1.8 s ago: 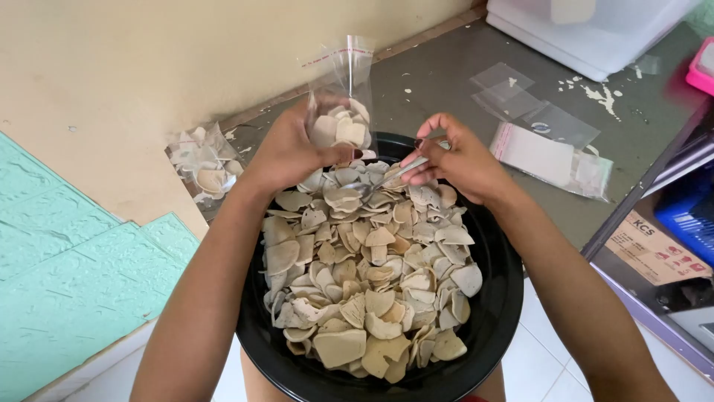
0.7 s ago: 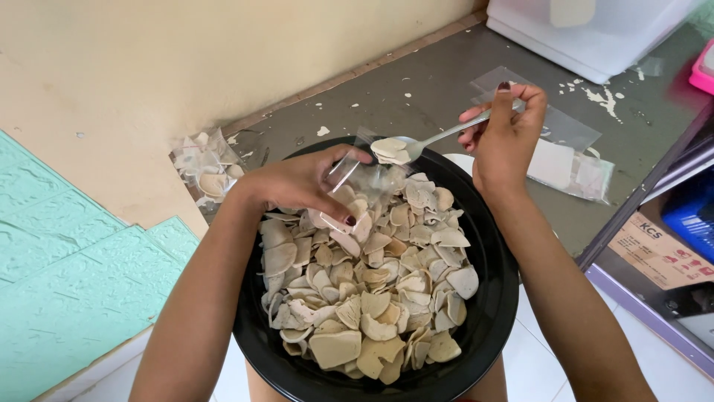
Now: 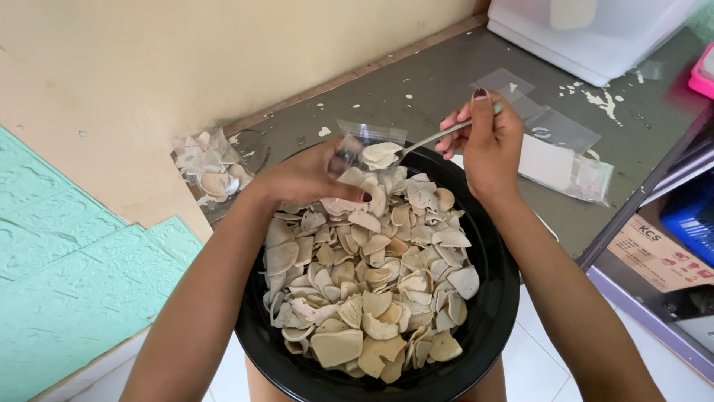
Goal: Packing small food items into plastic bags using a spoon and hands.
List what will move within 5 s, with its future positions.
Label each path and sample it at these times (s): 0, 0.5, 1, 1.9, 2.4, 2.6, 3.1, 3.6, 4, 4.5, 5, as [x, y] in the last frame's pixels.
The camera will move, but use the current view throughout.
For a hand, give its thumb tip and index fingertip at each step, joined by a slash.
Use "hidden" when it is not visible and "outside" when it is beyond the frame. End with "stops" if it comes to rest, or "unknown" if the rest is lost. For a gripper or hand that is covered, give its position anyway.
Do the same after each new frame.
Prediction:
clear plastic bag of crackers: [359, 176] [359, 178] [364, 144] [354, 133] [357, 133] [356, 132] [355, 133] [354, 134] [350, 126] [345, 129] [353, 165]
metal spoon: [430, 140] [401, 155] [465, 79] [396, 165] [408, 181] [405, 184] [388, 180] [386, 182] [388, 180] [410, 170] [446, 138]
left hand: [370, 200]/[361, 156] [379, 206]/[378, 174] [364, 195]/[377, 147] [368, 190]/[366, 146] [366, 175]/[358, 134] [368, 175]/[358, 133] [365, 178]/[357, 135] [365, 174]/[355, 130] [363, 170]/[349, 126] [356, 171]/[338, 133] [362, 198]/[354, 143]
right hand: [482, 94]/[461, 117] [432, 126]/[412, 142] [537, 89]/[510, 88] [425, 123]/[413, 143] [425, 120]/[424, 147] [416, 127]/[420, 151] [406, 142]/[406, 155] [409, 147]/[402, 161] [417, 153]/[408, 153] [436, 131]/[433, 127] [499, 94]/[495, 94]

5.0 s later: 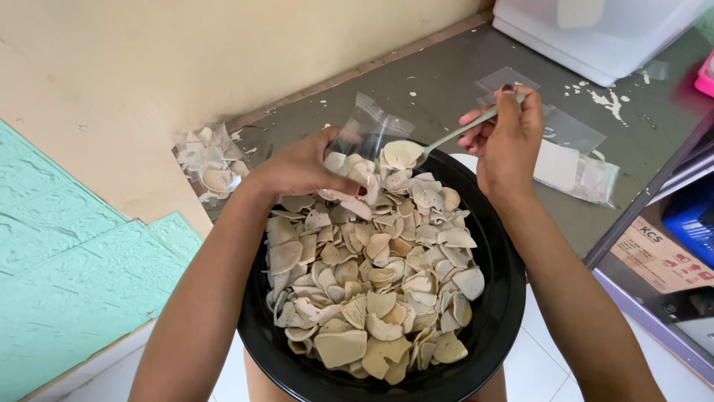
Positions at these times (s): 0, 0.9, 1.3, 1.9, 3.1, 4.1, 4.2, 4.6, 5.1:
clear plastic bag of crackers: [358, 162] [366, 154] [361, 152] [360, 141] [340, 102] [342, 110] [341, 109] [341, 111] [355, 149]
metal spoon: [452, 135] [446, 104] [450, 117] [470, 101] [444, 131] [385, 175] [386, 176] [394, 179] [445, 135]
left hand: [367, 195]/[359, 139] [370, 200]/[366, 164] [372, 194]/[361, 167] [367, 185]/[359, 159] [357, 157]/[340, 102] [361, 154]/[348, 107] [366, 154]/[349, 108] [355, 148]/[328, 100] [360, 178]/[334, 119]
right hand: [507, 91]/[502, 91] [515, 98]/[489, 103] [525, 96]/[500, 104] [546, 93]/[520, 93] [502, 94]/[481, 107] [406, 150]/[396, 146] [405, 155]/[399, 150] [422, 153]/[425, 137] [492, 103]/[506, 93]

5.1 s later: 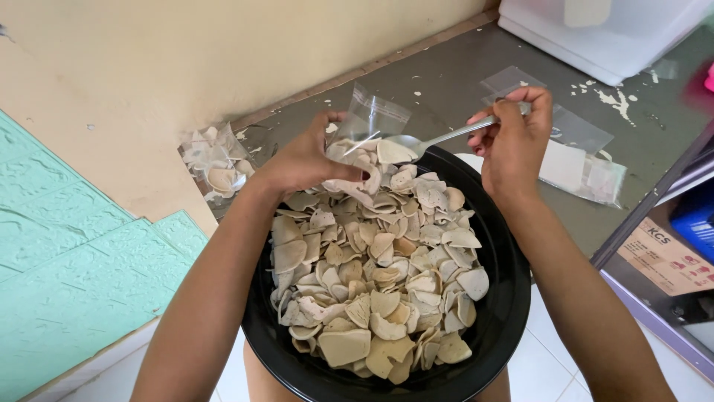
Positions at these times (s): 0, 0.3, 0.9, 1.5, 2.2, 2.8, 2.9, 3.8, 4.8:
clear plastic bag of crackers: [361, 150] [363, 159] [371, 155] [364, 126] [376, 145] [523, 128] [520, 142] [483, 179] [489, 185]
metal spoon: [452, 135] [460, 118] [437, 118] [537, 62] [572, 93] [596, 114] hidden hidden hidden
left hand: [366, 179]/[340, 119] [373, 188]/[356, 134] [372, 190]/[361, 133] [373, 160]/[352, 101] [380, 188]/[380, 130] [358, 153]/[360, 130] [361, 159]/[360, 128] [355, 166]/[362, 144] [360, 168]/[366, 146]
right hand: [500, 103]/[514, 93] [515, 97]/[526, 90] [489, 94]/[469, 97] [630, 84]/[582, 75] [401, 156]/[409, 151] [562, 110]/[560, 106] [556, 119]/[553, 115] [501, 168]/[493, 156] [532, 251]/[522, 211]

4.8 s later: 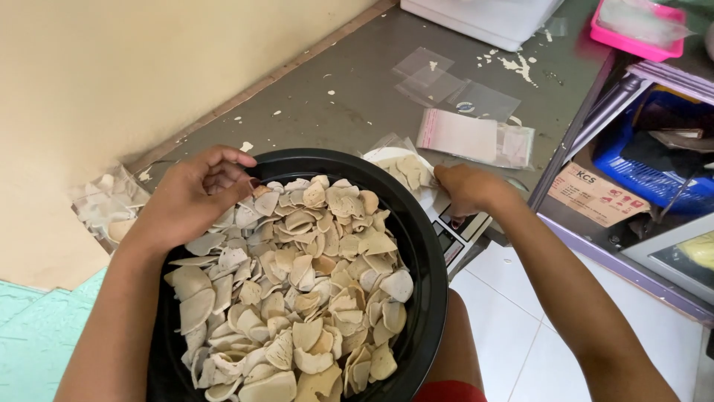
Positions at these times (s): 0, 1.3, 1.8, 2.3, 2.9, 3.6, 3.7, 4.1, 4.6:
clear plastic bag of crackers: [407, 171] [401, 168] [396, 146] [405, 146] [409, 160] [410, 168] stops
metal spoon: hidden [417, 135] [450, 119] [458, 117] [445, 118] [440, 160] [426, 133] [448, 151] [453, 154]
right hand: [458, 227]/[443, 190] [406, 153]/[403, 152] [418, 136]/[421, 127] [431, 130]/[432, 123] [432, 134]/[425, 128] [426, 138]/[420, 134] [419, 145]/[413, 138] [426, 143]/[414, 129] [424, 143]/[418, 131]

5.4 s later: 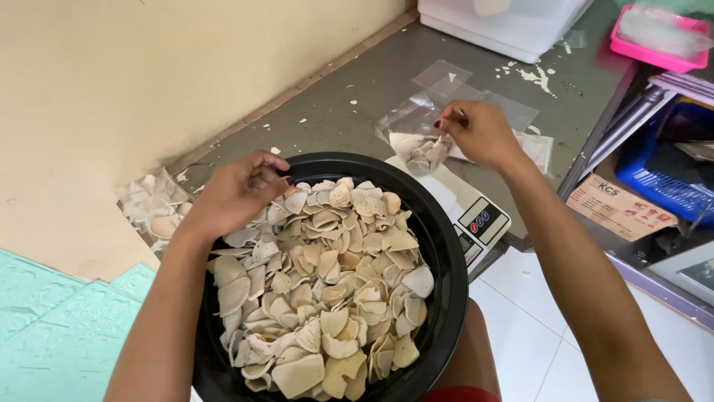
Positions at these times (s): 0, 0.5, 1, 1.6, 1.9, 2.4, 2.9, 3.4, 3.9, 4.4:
clear plastic bag of crackers: [417, 143] [269, 136] [289, 181] [289, 190] [294, 195] [293, 199] [293, 196] [286, 183] [291, 200] [288, 196]
metal spoon: [462, 116] [424, 128] [370, 143] [354, 127] [358, 135] [361, 138] [371, 134] [383, 124] [359, 147] [361, 146]
left hand: [288, 186]/[288, 170] [302, 184]/[285, 128] [300, 201]/[292, 189] [303, 201]/[301, 187] [306, 203]/[302, 185] [308, 207]/[301, 185] [304, 197]/[299, 176] [297, 189]/[295, 163] [306, 198]/[302, 171] [302, 198]/[300, 166]
right hand: [441, 125]/[439, 127] [314, 111]/[308, 121] [400, 40]/[381, 88] [401, 78]/[383, 104] [403, 79]/[385, 107] [397, 81]/[383, 111] [414, 78]/[398, 106] [443, 70]/[419, 97] [391, 84]/[380, 118] [395, 83]/[382, 117]

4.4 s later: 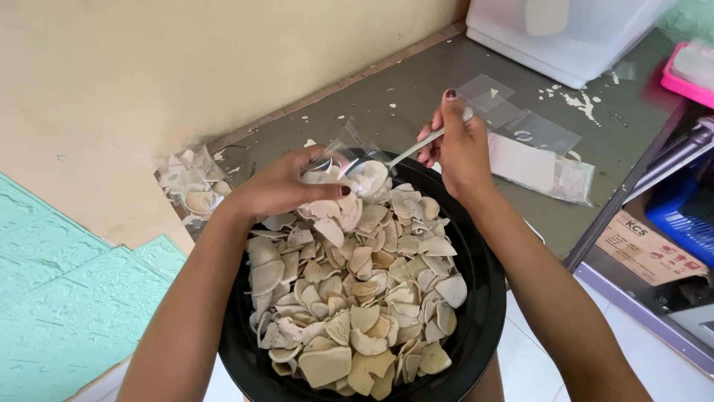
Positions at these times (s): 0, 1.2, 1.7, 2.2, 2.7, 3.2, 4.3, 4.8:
clear plastic bag of crackers: [335, 192] [337, 144] [412, 116] [486, 169] [466, 190] [465, 192] [465, 193] [476, 97]
metal spoon: [408, 152] [447, 189] [488, 179] [549, 220] [507, 205] [553, 209] [486, 170] [529, 147]
left hand: [348, 195]/[347, 164] [345, 166]/[343, 128] [319, 151]/[321, 115] [331, 183]/[326, 157] [330, 187]/[327, 158] [324, 182]/[327, 159] [329, 186]/[325, 159] [294, 114]/[290, 89]
right hand: [454, 92]/[434, 126] [385, 125]/[396, 132] [437, 101]/[437, 92] [497, 155]/[490, 154] [475, 163]/[474, 164] [527, 145]/[509, 159] [464, 176]/[467, 182] [515, 98]/[508, 107]

